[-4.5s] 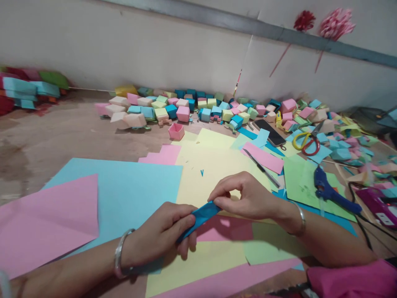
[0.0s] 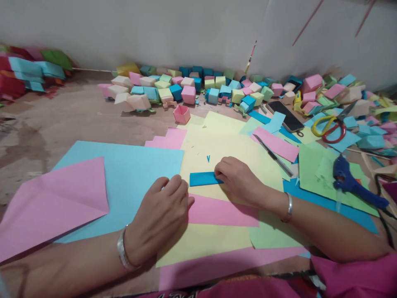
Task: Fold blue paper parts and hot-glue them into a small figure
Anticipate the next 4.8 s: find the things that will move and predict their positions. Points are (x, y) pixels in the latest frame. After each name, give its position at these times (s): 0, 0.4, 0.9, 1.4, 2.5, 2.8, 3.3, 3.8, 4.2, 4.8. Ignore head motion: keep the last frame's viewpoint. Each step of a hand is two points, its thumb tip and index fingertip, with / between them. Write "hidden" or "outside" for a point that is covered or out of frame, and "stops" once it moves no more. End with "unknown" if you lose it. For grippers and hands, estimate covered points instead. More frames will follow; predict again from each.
folded dark blue paper: (207, 179) (210, 178) (209, 177) (210, 177) (210, 177) (208, 179) (205, 184) (206, 190) (205, 182) (204, 185)
left hand: (191, 194)/(185, 198) (203, 204)/(206, 184) (205, 208)/(206, 184) (205, 205)/(208, 183) (204, 208)/(206, 184) (197, 196)/(202, 181) (196, 190)/(197, 191) (193, 185)/(194, 188) (198, 186)/(196, 179) (197, 188)/(203, 177)
right hand: (221, 174)/(219, 180) (221, 173)/(220, 179) (223, 193)/(221, 188) (228, 193)/(217, 173) (227, 176)/(222, 170) (220, 183)/(219, 179) (219, 185)/(222, 194) (227, 198)/(223, 201) (225, 196)/(220, 199) (219, 186)/(213, 184)

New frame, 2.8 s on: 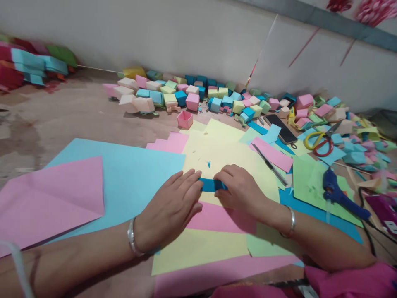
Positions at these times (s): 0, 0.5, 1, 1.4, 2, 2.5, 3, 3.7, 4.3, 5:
folded dark blue paper: (209, 185) (206, 190) (206, 195) (206, 188) (205, 191) (212, 191) (211, 194) (209, 184) (209, 180) (208, 179)
left hand: (198, 201)/(204, 186) (198, 195)/(198, 196) (195, 190)/(195, 193) (199, 191)/(197, 184) (198, 193)/(204, 182) (192, 196)/(196, 201) (178, 216)/(190, 204) (199, 202)/(206, 202) (198, 190)/(199, 184) (202, 200)/(208, 196)
right hand: (220, 189)/(219, 185) (220, 191)/(222, 200) (227, 204)/(222, 207) (225, 202)/(220, 205) (219, 192)/(213, 190) (242, 184)/(238, 189) (242, 191)/(242, 198) (242, 188)/(243, 198) (227, 188)/(233, 191) (219, 206)/(217, 206)

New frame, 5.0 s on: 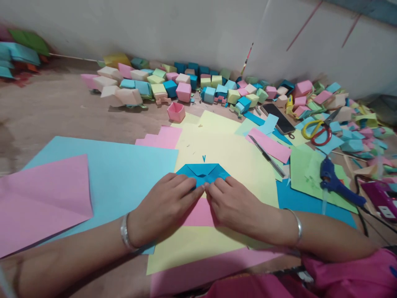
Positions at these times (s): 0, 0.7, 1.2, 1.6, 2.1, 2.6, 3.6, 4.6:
folded dark blue paper: (203, 175) (201, 177) (201, 177) (199, 177) (196, 177) (195, 187) (202, 179) (204, 184)
left hand: (197, 196)/(204, 192) (175, 210)/(181, 209) (170, 212)/(172, 221) (172, 205)/(178, 209) (192, 200)/(197, 178) (183, 188)/(195, 174) (187, 185)/(185, 187) (176, 210)/(181, 211)
right hand: (215, 202)/(213, 202) (235, 198)/(231, 198) (239, 203)/(237, 203) (216, 170)/(214, 163) (214, 192)/(198, 187) (212, 191)/(206, 191) (214, 183)/(219, 180) (233, 206)/(229, 197)

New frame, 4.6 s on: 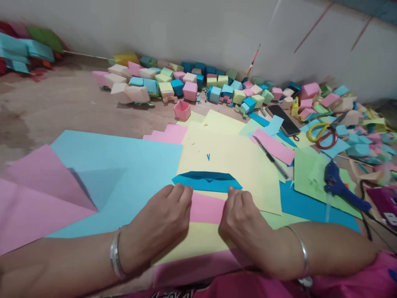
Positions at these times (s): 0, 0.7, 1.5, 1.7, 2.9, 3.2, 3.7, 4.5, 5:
folded dark blue paper: (207, 182) (205, 179) (213, 170) (213, 170) (205, 181) (204, 183) (205, 183) (202, 149) (185, 146)
creased pink paper sheet: (38, 201) (38, 201) (87, 203) (95, 203) (127, 199) stops
left hand: (180, 205)/(184, 207) (188, 205)/(187, 213) unknown
right hand: (235, 205)/(232, 196) (227, 194)/(222, 193) (230, 192)/(225, 192) (229, 190)/(225, 188) (226, 186)/(223, 189) (227, 182)/(225, 193) (220, 185)/(220, 194) (216, 172)/(215, 172) (196, 148)/(200, 135)

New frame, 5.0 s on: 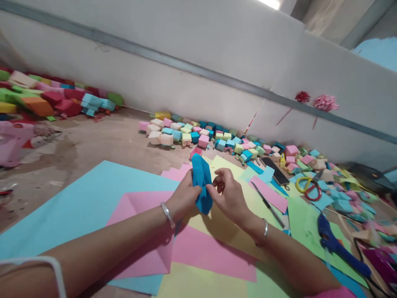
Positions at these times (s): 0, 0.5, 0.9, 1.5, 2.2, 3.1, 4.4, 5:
folded dark blue paper: (202, 184) (208, 185) (206, 188) (208, 196) (214, 196) (214, 198) (215, 200) (218, 203)
left hand: (203, 191)/(204, 177) (211, 186)/(212, 177) (211, 181)/(207, 178) (213, 183)/(215, 181) (208, 187)/(209, 184) (213, 177)/(217, 181) (213, 180)/(213, 178) (214, 184)/(213, 182)
right hand: (210, 186)/(215, 177) (217, 183)/(216, 183) (217, 184)/(215, 187) (216, 185)/(214, 185) (218, 185)/(218, 181) (217, 182)/(216, 181) (223, 183)/(219, 179) (221, 185)/(215, 183)

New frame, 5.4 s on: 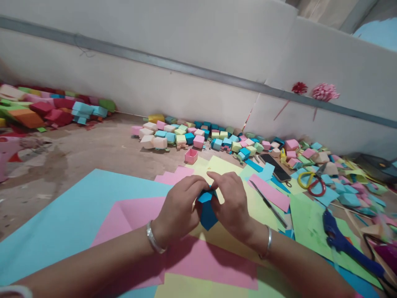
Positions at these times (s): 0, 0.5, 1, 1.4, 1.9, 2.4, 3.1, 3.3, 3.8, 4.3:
folded dark blue paper: (208, 209) (200, 209) (199, 214) (206, 224) (207, 228) (209, 233) (211, 231) (210, 234) (200, 234) (205, 209)
left hand: (199, 200)/(211, 192) (193, 189)/(202, 187) (201, 190)/(207, 190) (193, 201)/(200, 200) (200, 205)/(205, 201) (196, 213)/(204, 213) (204, 201)/(201, 211) (201, 203)/(202, 212) (200, 205)/(201, 210) (198, 199)/(206, 191)
right hand: (215, 192)/(207, 176) (216, 186)/(210, 186) (208, 195)/(209, 194) (217, 200)/(210, 202) (220, 201)/(213, 201) (218, 201)/(211, 206) (214, 199)/(210, 206) (216, 201)/(210, 208) (209, 204)/(212, 208) (218, 194)/(217, 206)

